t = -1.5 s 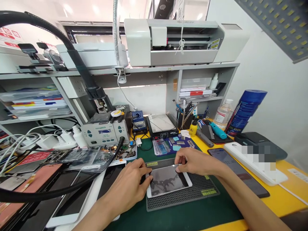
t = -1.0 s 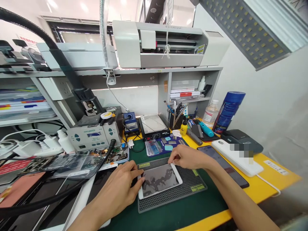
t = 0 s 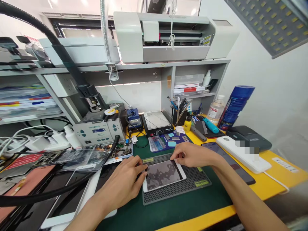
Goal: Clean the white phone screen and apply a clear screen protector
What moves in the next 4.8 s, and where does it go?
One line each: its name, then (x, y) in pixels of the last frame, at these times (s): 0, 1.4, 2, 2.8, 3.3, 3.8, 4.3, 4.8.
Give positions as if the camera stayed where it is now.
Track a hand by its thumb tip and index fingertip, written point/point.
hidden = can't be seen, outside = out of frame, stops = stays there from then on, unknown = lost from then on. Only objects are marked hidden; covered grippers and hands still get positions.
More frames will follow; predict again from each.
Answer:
small white cleaning wipe: hidden (189, 160) (189, 160) (189, 160) (189, 160) (188, 160) (177, 167) (166, 173)
left hand: (145, 172)/(148, 173) (151, 194)/(152, 168) (150, 197)/(151, 170) (152, 194)/(153, 172) (147, 175)/(145, 175) (146, 177)/(145, 176) (145, 185)/(145, 173) (144, 193)/(145, 172)
right hand: (178, 161)/(173, 164) (175, 152)/(174, 153) (173, 164)/(171, 158) (170, 155)/(171, 154) (176, 146)/(177, 147) (183, 156)/(182, 156) (174, 164)/(174, 165) (167, 172)/(164, 174)

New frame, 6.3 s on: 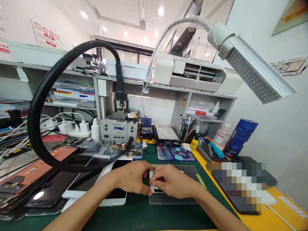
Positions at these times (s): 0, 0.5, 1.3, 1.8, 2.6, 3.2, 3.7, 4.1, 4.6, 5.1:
small white cleaning wipe: (153, 187) (152, 186) (164, 189) (164, 190) (156, 191) (184, 189) (187, 185) (186, 181) (183, 175) (176, 171)
left hand: (151, 195)/(149, 177) (150, 195)/(150, 177) (151, 195)/(152, 173) (152, 195)/(153, 172) (151, 194)/(152, 173) (151, 192)/(152, 171) (153, 192)/(153, 172) (152, 193)/(153, 173) (152, 194)/(154, 173) (153, 194)/(153, 175)
right hand: (155, 180)/(151, 189) (155, 180)/(150, 189) (164, 185)/(162, 193) (165, 187)/(161, 192) (160, 190)/(156, 193) (185, 192)/(183, 190) (191, 184)/(189, 187) (188, 179)/(186, 180) (186, 175)/(185, 176) (176, 170)/(176, 173)

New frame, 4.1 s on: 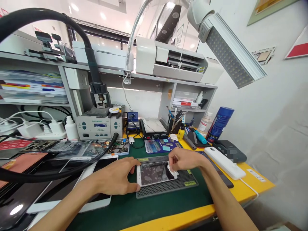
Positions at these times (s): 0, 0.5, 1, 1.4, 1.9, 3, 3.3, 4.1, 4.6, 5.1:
small white cleaning wipe: (173, 171) (170, 165) (164, 162) (151, 166) (162, 164) (139, 168) (142, 171) (139, 171) (139, 172) (142, 187)
left hand: (139, 188)/(141, 167) (139, 189)/(141, 168) (139, 189)/(140, 170) (140, 189)/(140, 168) (139, 190)/(140, 169) (139, 190)/(133, 173) stops
right hand: (175, 168)/(173, 169) (173, 165)/(172, 166) (164, 161)/(164, 164) (153, 163)/(154, 167) (162, 161)/(163, 164) (142, 164)/(145, 168) (145, 167)/(148, 172) (140, 166)/(143, 167) (139, 167)/(143, 169) (140, 182)/(143, 184)

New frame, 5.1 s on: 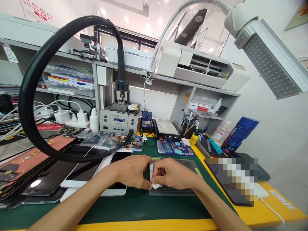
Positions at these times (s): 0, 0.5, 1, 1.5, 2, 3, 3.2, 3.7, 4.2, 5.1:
small white cleaning wipe: (156, 185) (153, 168) (172, 166) (184, 167) (189, 179) (180, 169) (176, 169) (160, 178) (165, 176) (157, 178)
left hand: (152, 189)/(149, 171) (152, 190)/(147, 170) (152, 188)/(153, 164) (152, 186)/(152, 164) (152, 186)/(152, 165) (153, 188)/(154, 164) (153, 188)/(154, 165) (154, 189)/(154, 165) (153, 190)/(153, 166) (154, 190)/(155, 163)
right hand: (155, 180)/(158, 182) (153, 163)/(157, 167) (171, 163)/(174, 166) (182, 168)/(188, 166) (188, 180)/(192, 176) (179, 171)/(182, 161) (174, 171)/(177, 160) (159, 181)/(158, 156) (164, 179)/(160, 153) (155, 182)/(155, 153)

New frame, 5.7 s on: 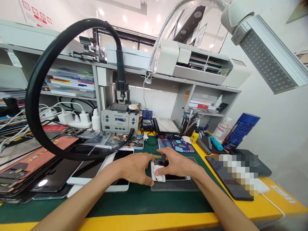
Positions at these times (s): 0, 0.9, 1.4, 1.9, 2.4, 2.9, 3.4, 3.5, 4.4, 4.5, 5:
small white cleaning wipe: (159, 173) (155, 171) (156, 164) (164, 164) (184, 164) (187, 165) (188, 172) (189, 173) (178, 180) (174, 181) (157, 182)
left hand: (155, 186)/(155, 160) (154, 187)/(153, 165) (152, 189)/(151, 166) (151, 187)/(151, 166) (154, 185)/(154, 165) (155, 184)/(154, 164) (154, 183)/(153, 163) (154, 183)/(153, 163) (153, 180)/(153, 164) (151, 179)/(153, 165) (147, 169)/(154, 165)
right hand: (157, 176)/(157, 151) (152, 169)/(155, 151) (154, 162)/(159, 152) (162, 164)/(170, 161) (181, 166)/(190, 162) (185, 168)/(193, 163) (189, 177)/(192, 167) (190, 178)/(192, 168) (177, 186)/(187, 172) (173, 187)/(183, 172) (157, 188)/(156, 161)

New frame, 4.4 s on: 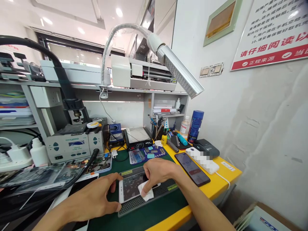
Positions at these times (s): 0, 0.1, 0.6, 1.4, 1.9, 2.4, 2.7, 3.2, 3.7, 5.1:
small white cleaning wipe: (146, 191) (142, 194) (124, 203) (123, 202) (122, 191) (122, 186) (122, 186) (122, 185) (123, 186) (119, 188)
left hand: (118, 203)/(121, 183) (117, 203)/(121, 184) (110, 194)/(121, 185) (110, 192)/(122, 181) (113, 186)/(122, 181) (119, 175)/(117, 185) (120, 180)/(118, 183) (119, 186)/(120, 182) (116, 191)/(120, 184) (110, 188)/(118, 185)
right hand: (144, 199)/(154, 179) (141, 202)/(151, 180) (122, 211)/(124, 178) (122, 206)/(125, 176) (120, 195)/(128, 179) (120, 177)/(132, 178) (125, 184)/(125, 180) (125, 183)/(128, 179) (126, 186)/(127, 180) (122, 192)/(126, 184)

